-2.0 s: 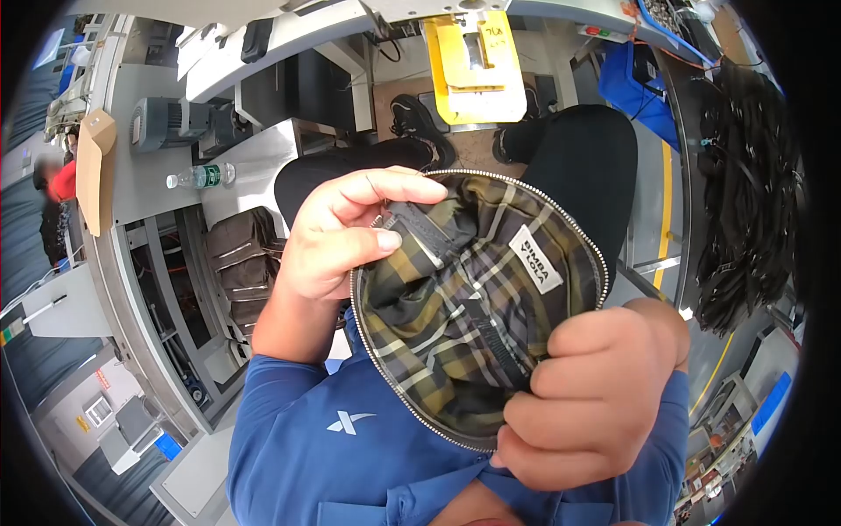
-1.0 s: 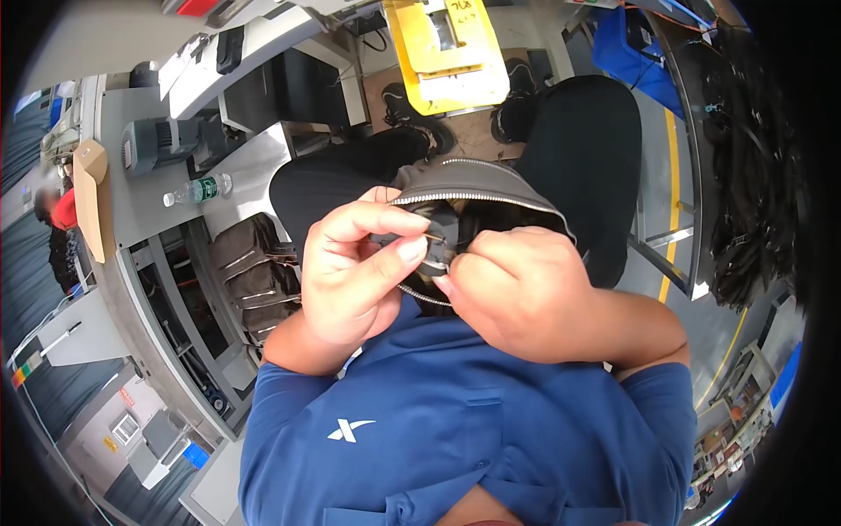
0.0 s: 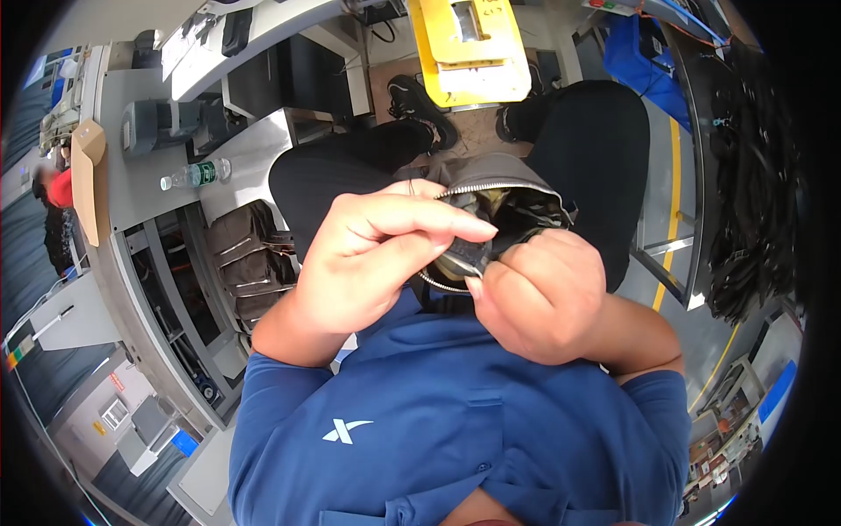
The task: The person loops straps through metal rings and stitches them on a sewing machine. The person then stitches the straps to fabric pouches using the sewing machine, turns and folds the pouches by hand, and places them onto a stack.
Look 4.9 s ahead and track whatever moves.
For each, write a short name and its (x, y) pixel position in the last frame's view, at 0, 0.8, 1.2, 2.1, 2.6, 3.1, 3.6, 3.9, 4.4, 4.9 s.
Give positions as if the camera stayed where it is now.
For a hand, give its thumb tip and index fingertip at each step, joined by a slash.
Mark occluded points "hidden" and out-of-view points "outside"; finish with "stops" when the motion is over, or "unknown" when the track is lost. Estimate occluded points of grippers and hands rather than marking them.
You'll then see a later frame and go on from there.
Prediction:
dark brown zippered pouch with plaid lining: (489, 210) (489, 209) (486, 244) (474, 171) (415, 175) (448, 211) (492, 240) (503, 270) (494, 273) (465, 208)
left hand: (440, 241)/(478, 222) (454, 227)/(467, 173) (456, 263)/(483, 191) (440, 216)/(420, 148) (370, 197)/(349, 137) (354, 180)/(361, 156) (388, 207)/(393, 170) (400, 238)/(407, 192) (404, 244)/(405, 201) (353, 197)/(368, 182)
right hand: (482, 276)/(499, 281) (471, 294)/(483, 275) (498, 264)/(488, 162) (481, 206)/(511, 180) (516, 197)/(509, 187) (513, 296)/(496, 274) (558, 355)/(567, 334) (576, 378)/(584, 379) (571, 395)/(578, 386) (589, 271)/(610, 275)

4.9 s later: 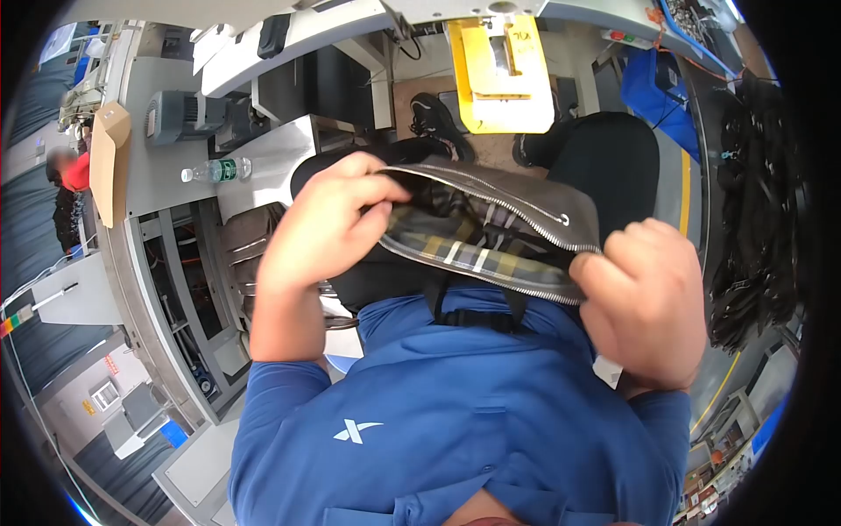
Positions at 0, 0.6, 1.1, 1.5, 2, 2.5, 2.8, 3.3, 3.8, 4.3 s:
dark brown zippered pouch with plaid lining: (486, 226) (533, 230) (424, 192) (436, 198) (501, 225) (523, 232) (529, 234) (487, 231) (360, 240) (316, 253)
left hand: (381, 208)/(396, 195) (438, 215)/(432, 133) (478, 255)/(465, 223) (477, 260)/(486, 223) (477, 269)/(472, 194) (468, 283)/(459, 198) (480, 291)/(468, 213) (491, 283)/(485, 228) (259, 240)/(258, 216) (227, 255)/(252, 242)
right hand: (594, 289)/(612, 293) (654, 285)/(664, 276) (516, 303)/(526, 256) (487, 270)/(517, 243) (583, 223)/(566, 239) (632, 210)/(615, 234) (641, 214)/(625, 234) (549, 246)/(536, 261) (507, 241)/(507, 218) (415, 300)/(401, 286)

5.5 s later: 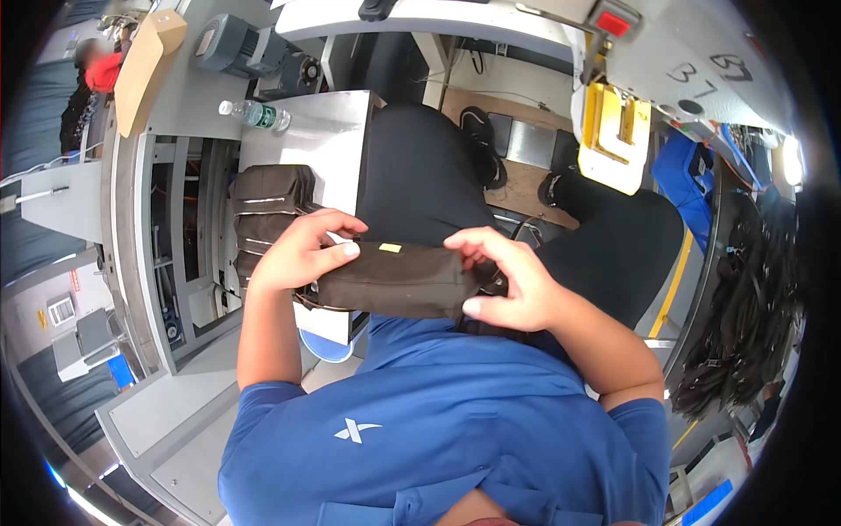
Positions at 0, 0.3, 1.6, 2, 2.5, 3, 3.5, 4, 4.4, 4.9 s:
dark brown zippered pouch with plaid lining: (394, 280) (402, 302) (436, 230) (434, 224) (433, 215) (414, 217) (405, 218) (228, 277) (139, 325) (246, 240)
left hand: (353, 251)/(359, 226) (353, 337)/(361, 282) (366, 226)/(374, 201) (360, 209)/(374, 193) (364, 213)/(368, 186) (359, 216)/(362, 178) (358, 206)/(340, 210) (318, 240)/(358, 202) (212, 226)/(218, 219) (254, 238)/(240, 245)
right hand: (465, 303)/(450, 243) (461, 320)/(460, 287) (486, 233)/(478, 198) (483, 213)/(480, 193) (480, 222)/(472, 159) (483, 210)/(461, 177) (481, 203)/(477, 188) (420, 224)/(420, 194) (442, 304)/(447, 289) (378, 312)/(366, 306)

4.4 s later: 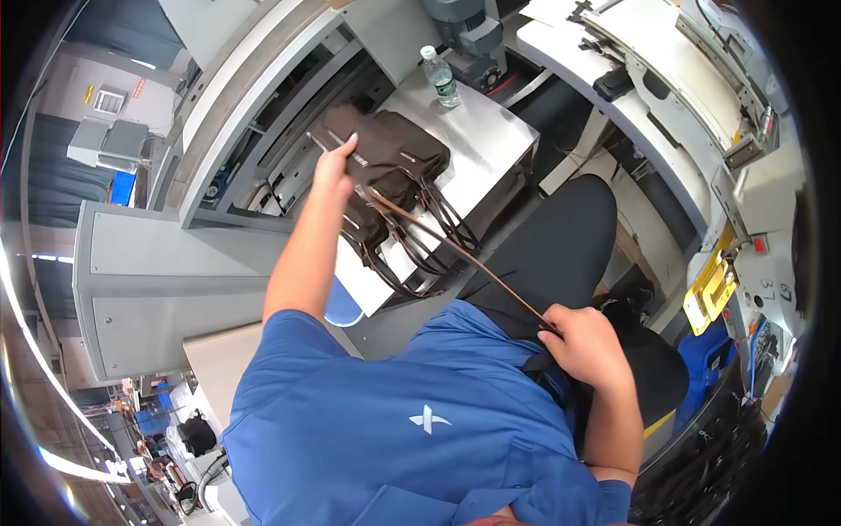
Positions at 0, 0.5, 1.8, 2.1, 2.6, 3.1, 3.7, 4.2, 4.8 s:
dark brown zippered pouch with plaid lining: (364, 155) (384, 172) hidden hidden (449, 192) stops
short dark leather strap: hidden hidden hidden hidden (768, 376) (746, 383) (684, 359) (675, 369) (682, 367)
left hand: (353, 133)/(358, 133) (363, 173)/(343, 168) (497, 131)/(492, 122) (550, 177)/(540, 166) (531, 169)/(520, 160) (593, 247)/(594, 229) (698, 338)/(692, 344) (686, 354)/(684, 354) (681, 376)/(689, 358)
right hand: (542, 336)/(551, 327) (470, 311)/(461, 300) (717, 436)/(715, 438) (760, 372)/(761, 379) (763, 378)/(760, 383) (742, 397)/(736, 401) (672, 387)/(686, 368) (658, 391)/(672, 374) (664, 377)/(680, 382)

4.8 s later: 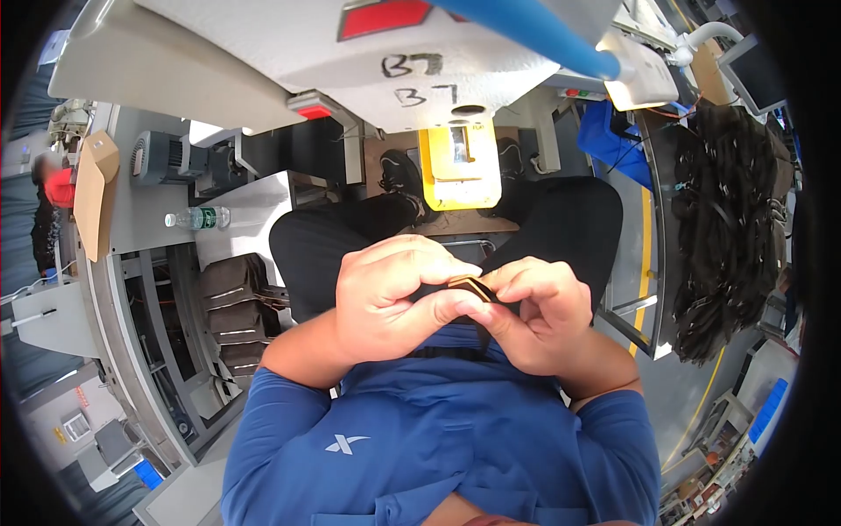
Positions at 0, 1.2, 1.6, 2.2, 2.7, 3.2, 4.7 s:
short dark leather strap: (473, 287) (465, 311) (468, 314) (477, 308) (457, 283) (455, 275) (530, 153)
left hand: (475, 303)/(469, 273) (477, 319)/(465, 300) (478, 328)/(466, 298) (478, 324)/(488, 294) (461, 270)/(477, 241) (460, 269)/(461, 265) (457, 234)/(449, 190)
right hand: (466, 314)/(496, 297) (449, 341)/(484, 331) (450, 345)/(484, 330) (468, 347)/(474, 329) (637, 69)/(641, 72) (649, 81)/(653, 86) (553, 102)/(544, 92)

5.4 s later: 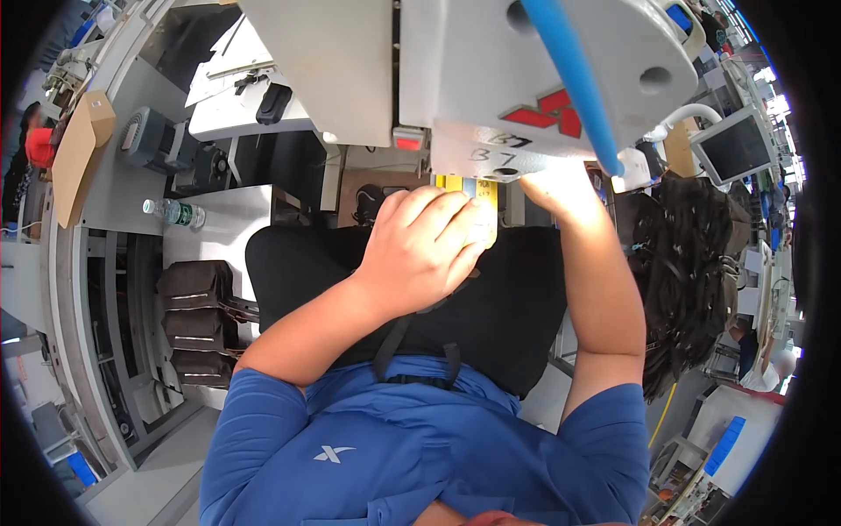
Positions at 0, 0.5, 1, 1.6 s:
right hand: (501, 152)/(497, 143) (497, 171)/(503, 165) (485, 178)/(491, 172) (485, 171)/(479, 158)

